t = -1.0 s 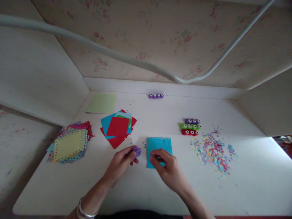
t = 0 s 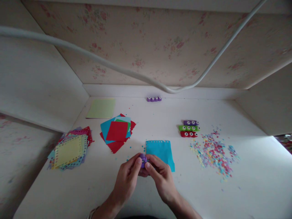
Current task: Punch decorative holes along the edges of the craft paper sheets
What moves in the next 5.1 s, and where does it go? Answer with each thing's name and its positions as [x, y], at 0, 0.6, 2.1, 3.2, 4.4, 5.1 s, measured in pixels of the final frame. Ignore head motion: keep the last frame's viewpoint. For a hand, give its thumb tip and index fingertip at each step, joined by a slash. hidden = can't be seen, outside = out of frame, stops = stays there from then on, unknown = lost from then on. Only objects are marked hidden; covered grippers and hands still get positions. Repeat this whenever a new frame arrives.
purple craft punch: [143, 161] [145, 161] [143, 162] [147, 174] [150, 175] [144, 161]
left hand: [142, 157]/[146, 156] [144, 155]/[148, 156] [145, 167]/[145, 156] [149, 182]/[150, 171] [152, 182]/[153, 174] [143, 166]/[145, 154]
right hand: [146, 163]/[141, 161] [149, 160]/[143, 156] [149, 163]/[144, 160] [154, 174]/[148, 175] [152, 181]/[151, 176] [161, 157]/[159, 152]

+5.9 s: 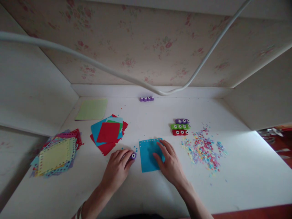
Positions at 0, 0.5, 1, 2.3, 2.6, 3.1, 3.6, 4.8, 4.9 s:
purple craft punch: [132, 156] [136, 152] [177, 120] hidden [173, 121] stops
purple craft punch: [152, 99] [152, 99] [152, 99] [152, 105] [137, 152] [136, 155] stops
right hand: [155, 154]/[155, 143] [140, 153]/[136, 150] [177, 118]/[176, 119] [152, 106]/[151, 102] [141, 153]/[135, 146] [158, 152]/[159, 141] [159, 150]/[163, 139] [155, 152]/[159, 140] [156, 153]/[159, 141]

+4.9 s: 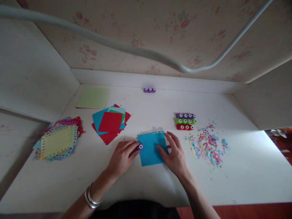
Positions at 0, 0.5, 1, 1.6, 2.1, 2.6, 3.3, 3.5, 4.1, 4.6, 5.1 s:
purple craft punch: [140, 147] [139, 147] [138, 146] [134, 145] [131, 145] [140, 153] [193, 110] [191, 111] stops
purple craft punch: [154, 90] [154, 90] [154, 90] [154, 90] [154, 90] [154, 90] [154, 90] [154, 90] [153, 91] [145, 121] [135, 146]
left hand: [139, 151]/[140, 144] [139, 150]/[140, 143] [142, 144]/[142, 143] [142, 142]/[140, 145] [133, 148]/[133, 141] [139, 158]/[140, 146] [134, 155]/[138, 152] [133, 155]/[138, 152] [130, 153]/[134, 151] [129, 151]/[132, 148] [135, 149]/[138, 142]
right hand: [159, 146]/[163, 134] [153, 154]/[152, 142] [153, 154]/[152, 142] [153, 154]/[152, 142] [153, 153]/[152, 142] [143, 158]/[136, 151] [193, 108]/[194, 108] [191, 109]/[193, 109] [150, 92]/[151, 88] [147, 121]/[143, 113] [152, 143]/[155, 129]

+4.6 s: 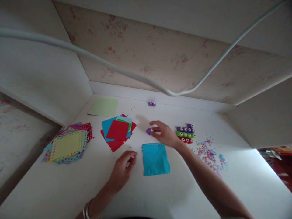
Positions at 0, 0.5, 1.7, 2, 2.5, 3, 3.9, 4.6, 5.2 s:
purple craft punch: [150, 131] [140, 155] [142, 157] [143, 157] [143, 159] [144, 161] [144, 161] [145, 161] [143, 157]
left hand: [136, 158]/[138, 156] [141, 157]/[143, 151] [141, 160]/[143, 154] [141, 160]/[143, 154] [144, 163]/[145, 155] [143, 165]/[144, 158] [142, 164]/[144, 157] [144, 165]/[145, 157] [149, 157]/[147, 154]
right hand: [153, 131]/[149, 124] [156, 153]/[159, 139] [163, 154]/[165, 146] [162, 154]/[165, 146] [160, 156]/[165, 144] [156, 167]/[155, 155] stops

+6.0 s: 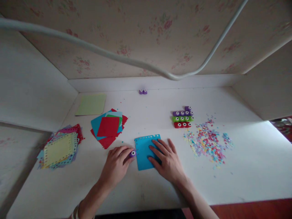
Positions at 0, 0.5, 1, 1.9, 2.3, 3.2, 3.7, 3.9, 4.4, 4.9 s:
blue paper sheet with punched edge: [148, 152] [148, 152] [148, 152] [148, 152] [150, 148] [149, 148] [153, 148] [153, 147] [156, 147] [153, 150]
purple craft punch: [132, 154] [138, 159] [172, 113] [180, 109] stops
purple craft punch: [145, 92] [145, 92] [145, 92] [145, 92] [145, 94] [135, 154] [136, 153] stops
left hand: [132, 157]/[134, 150] [134, 163]/[135, 153] [134, 165]/[136, 156] [135, 167]/[139, 162] [139, 166]/[141, 157] [134, 158]/[136, 149] stops
right hand: [150, 157]/[149, 148] [146, 165]/[140, 151] [171, 115]/[171, 113] [151, 99]/[150, 92] [144, 95]/[145, 93] [149, 147]/[150, 133] [158, 146]/[158, 135] [158, 145]/[164, 133] [163, 144]/[162, 138] [160, 146]/[161, 139]

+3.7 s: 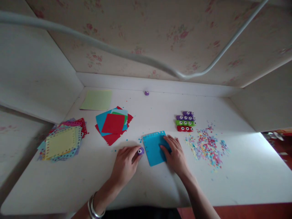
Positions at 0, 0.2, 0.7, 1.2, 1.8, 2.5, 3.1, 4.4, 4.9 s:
right hand: [162, 146]/[162, 136] [162, 146]/[168, 134] [167, 145]/[166, 140] [165, 147]/[165, 140] [167, 147]/[165, 144] [162, 150]/[161, 146] [158, 156]/[155, 149] [158, 156]/[157, 148] [160, 151]/[166, 139]

